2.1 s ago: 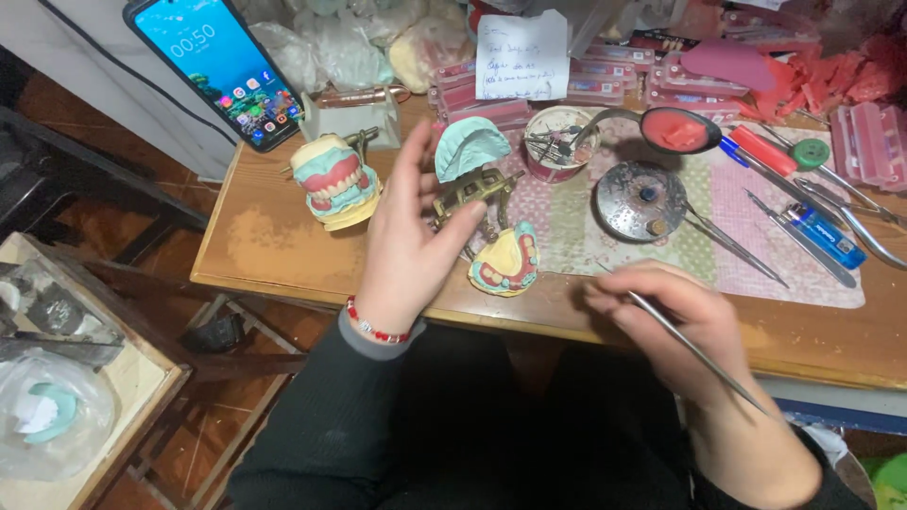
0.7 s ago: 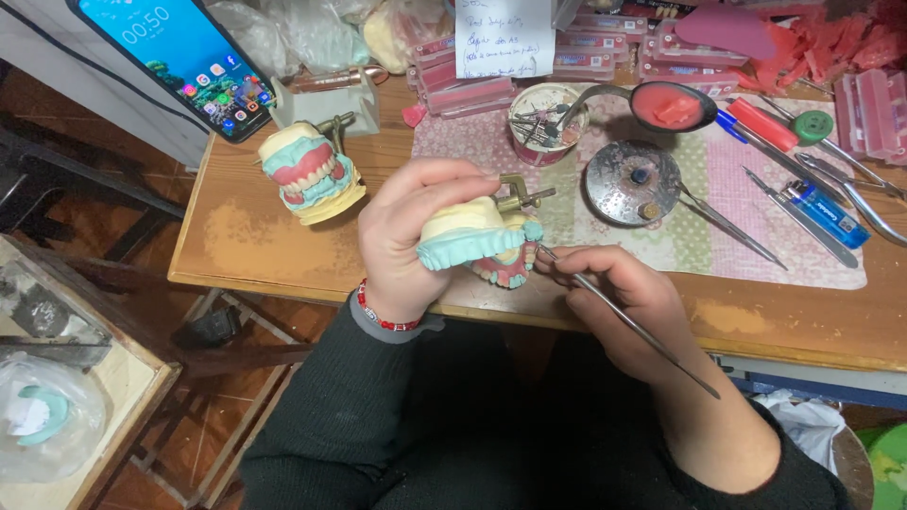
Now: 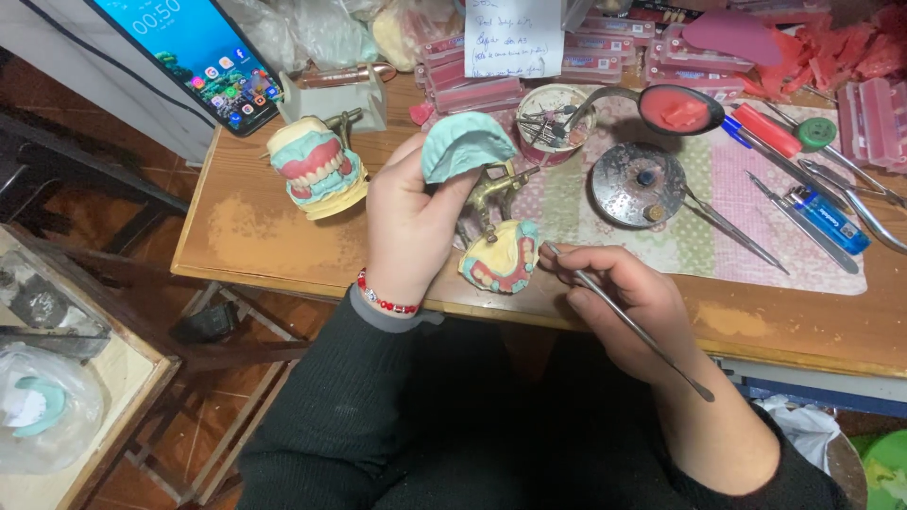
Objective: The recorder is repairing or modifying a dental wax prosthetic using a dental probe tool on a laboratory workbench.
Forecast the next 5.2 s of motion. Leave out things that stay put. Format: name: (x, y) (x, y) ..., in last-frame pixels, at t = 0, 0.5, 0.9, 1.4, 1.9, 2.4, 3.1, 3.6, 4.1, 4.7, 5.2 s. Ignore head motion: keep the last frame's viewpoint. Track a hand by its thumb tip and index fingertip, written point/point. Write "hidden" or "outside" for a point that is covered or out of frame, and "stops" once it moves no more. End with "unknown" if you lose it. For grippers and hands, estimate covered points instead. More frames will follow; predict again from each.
brass articulator with teal dental casts: (486, 198) (486, 197) (487, 214) (492, 216) (470, 247) (470, 217) (491, 205) (497, 207) (503, 210) stops
pink wax partial denture: (506, 278) (513, 280) (535, 283) (526, 288) (504, 280) (505, 282) (500, 293) (500, 285) (499, 274) (517, 272) (514, 273)
long steel wax spatula: (629, 323) (632, 321) (638, 315) (644, 317) (645, 325) (642, 325) (662, 327) (671, 336) (671, 325) (675, 252) (651, 224)
left hand: (476, 168)/(479, 145) (471, 185)/(467, 152) (472, 205)/(466, 157) (476, 203)/(480, 156) (451, 243)/(438, 231) (451, 200)/(450, 168) (487, 171)/(498, 155) (497, 176)/(509, 157) (503, 194)/(494, 122) (544, 318)/(533, 259) (543, 306)/(526, 267)
right hand: (574, 297)/(564, 263) (577, 295)/(567, 259) (581, 286)/(574, 251) (591, 286)/(585, 251) (592, 291)/(584, 261) (586, 289)/(579, 261) (590, 298)/(583, 271) (589, 310)/(593, 292) (595, 301)/(595, 287) (609, 271)/(630, 251) (585, 259)/(607, 233)

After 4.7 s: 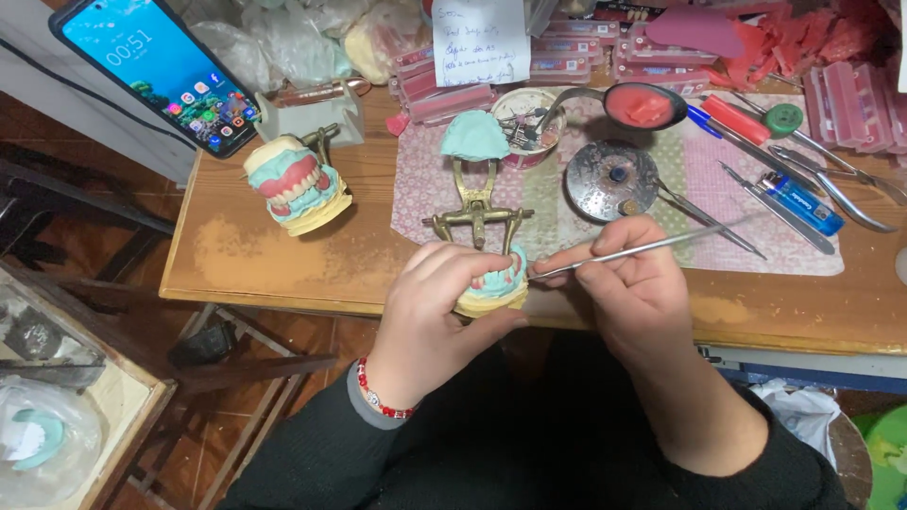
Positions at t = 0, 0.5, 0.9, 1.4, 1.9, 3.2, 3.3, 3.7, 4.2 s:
pink wax partial denture: (493, 276) (490, 277) (488, 277) (487, 278) (485, 280) (484, 275) (499, 276) (526, 263) (526, 263)
long steel wax spatula: (645, 246) (616, 220) (609, 215) (604, 213) (603, 209) (679, 238) (831, 273) outside outside
left hand: (521, 319)/(504, 262) (519, 308)/(499, 271) (518, 306)/(498, 270) (514, 307)/(494, 273) (513, 306)/(493, 271) (524, 313)/(495, 258) (534, 322)/(503, 252) (572, 339)/(562, 243) (549, 313)/(537, 237)
right hand: (584, 269)/(602, 248) (560, 259)/(578, 232) (558, 254)/(573, 228) (554, 255)/(571, 232) (550, 256)/(567, 231) (649, 256)/(669, 232) (765, 297)/(783, 279) outside outside

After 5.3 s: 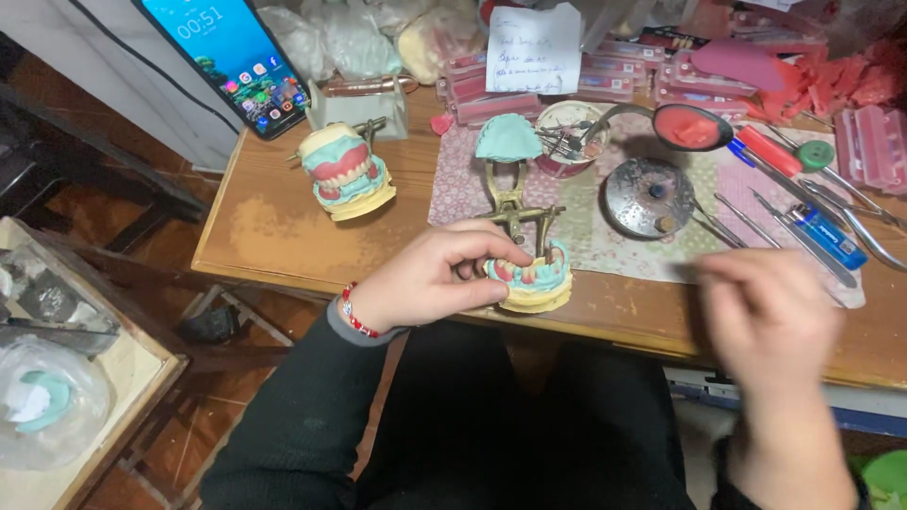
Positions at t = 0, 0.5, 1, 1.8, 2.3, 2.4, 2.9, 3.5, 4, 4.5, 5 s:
left hand: (503, 292)/(523, 258) (515, 281)/(531, 271) (524, 291)/(532, 272) (526, 292)/(531, 272) (530, 288)/(535, 270) (530, 288)/(535, 269) (530, 285)/(534, 269) stops
right hand: (712, 275)/(709, 270) (554, 298)/(561, 232) (555, 299)/(561, 235) (566, 262)/(578, 258) (560, 263)/(578, 261) (560, 262)/(577, 260) (563, 258)/(580, 256) (564, 255)/(584, 253) stops

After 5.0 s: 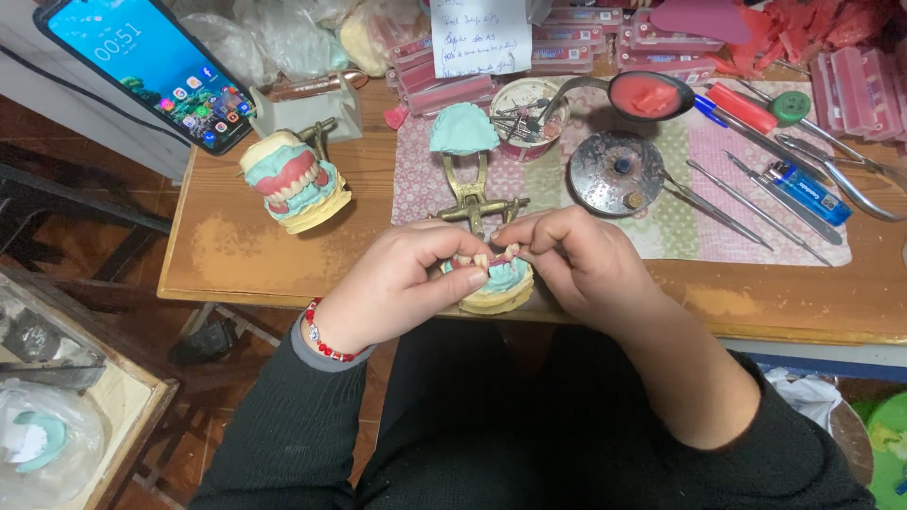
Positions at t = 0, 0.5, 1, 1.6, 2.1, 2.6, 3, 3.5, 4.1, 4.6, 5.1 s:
brass articulator with teal dental casts: (475, 208) (469, 208) (477, 202) (516, 203) (512, 192) (505, 198) (503, 194) (507, 200) (508, 207) stops
pink wax partial denture: (492, 258) (394, 222) (382, 216) (373, 227) stops
long steel wax spatula: (758, 213) (758, 213) (758, 213) (758, 213) (753, 200) (815, 226) (718, 289) (665, 321) (680, 307) (676, 320) (689, 312)
left hand: (485, 276)/(484, 265) (395, 245)/(386, 235) (396, 256)/(374, 223) (507, 178)/(511, 154) (496, 172)/(500, 157) (489, 185)/(492, 162) (486, 178)/(491, 159) (486, 185)/(484, 164) (487, 194)/(487, 157) stops
right hand: (518, 245)/(545, 236) (505, 301)/(537, 236) (503, 322)/(553, 256) (545, 292)/(570, 237) (803, 233)/(811, 219) (792, 249)/(802, 225) (613, 274)/(613, 268) (573, 285)/(593, 279) (589, 274)/(611, 272) (580, 280)/(602, 278) (594, 276)/(618, 276)

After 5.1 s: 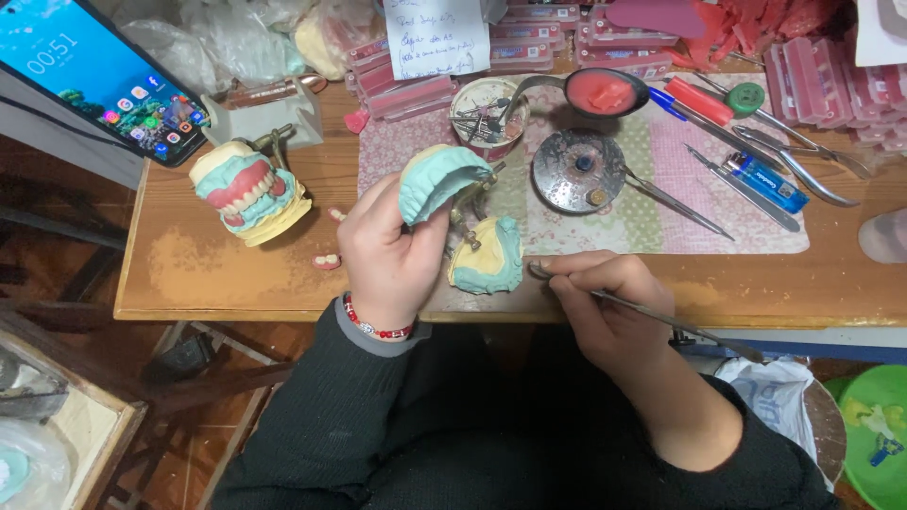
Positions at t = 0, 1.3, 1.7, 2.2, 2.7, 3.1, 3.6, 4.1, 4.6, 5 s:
brass articulator with teal dental casts: (468, 215) (412, 149) stops
pink wax partial denture: (333, 242) (333, 242) (333, 242) (333, 242) (333, 242) (350, 236) (410, 250) (459, 227) (464, 222) (490, 224)
long steel wax spatula: (649, 312) hidden (719, 185) (730, 184) stops
left hand: (441, 200)/(439, 166) (402, 138)/(372, 81) (358, 213)/(282, 140) (322, 284)/(307, 259) (355, 284)/(346, 256) (360, 267)/(341, 240) (375, 270)/(394, 261) (414, 237)/(444, 232) (415, 227)/(451, 216) (451, 241)/(473, 226)
right hand: (558, 279)/(580, 279) (883, 389)/(882, 380) (744, 218)/(747, 201) (474, 360)/(456, 285) (726, 333)/(815, 274) (896, 384)/outside (665, 216)/(675, 211) (679, 215)/(685, 207) (679, 217)/(678, 209) (661, 211)/(670, 214)

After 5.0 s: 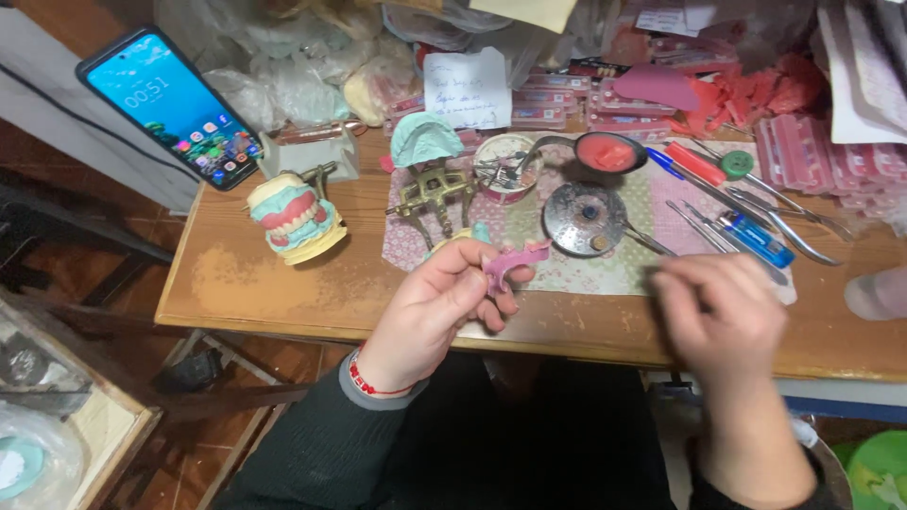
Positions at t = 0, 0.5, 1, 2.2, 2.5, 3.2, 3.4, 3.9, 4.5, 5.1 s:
pink wax partial denture: (513, 262) (583, 302) (593, 290) (576, 293) (565, 286) (539, 226) (545, 214) (567, 217) (566, 218) (567, 227)
pointed metal dental probe: (659, 248) (659, 248) (659, 248) (659, 248) (659, 248) (659, 248) (659, 248) (678, 253) (695, 249) (706, 249)
left hand: (480, 273)/(499, 261) (556, 330)/(580, 304) (583, 309)/(594, 279) (581, 310)/(588, 291) (558, 302)/(579, 298) (525, 236)/(554, 232) (533, 228)/(557, 222) (554, 251)/(569, 225) (545, 243)/(556, 225) (553, 255)/(556, 236)
right hand: (671, 264)/(678, 266) (596, 304)/(609, 267) (594, 288)/(615, 259) (613, 280)/(612, 265) (676, 300)/(665, 290) (846, 505)/outside outside (699, 268)/(708, 269) (676, 241)/(680, 230) (701, 226)/(690, 221)

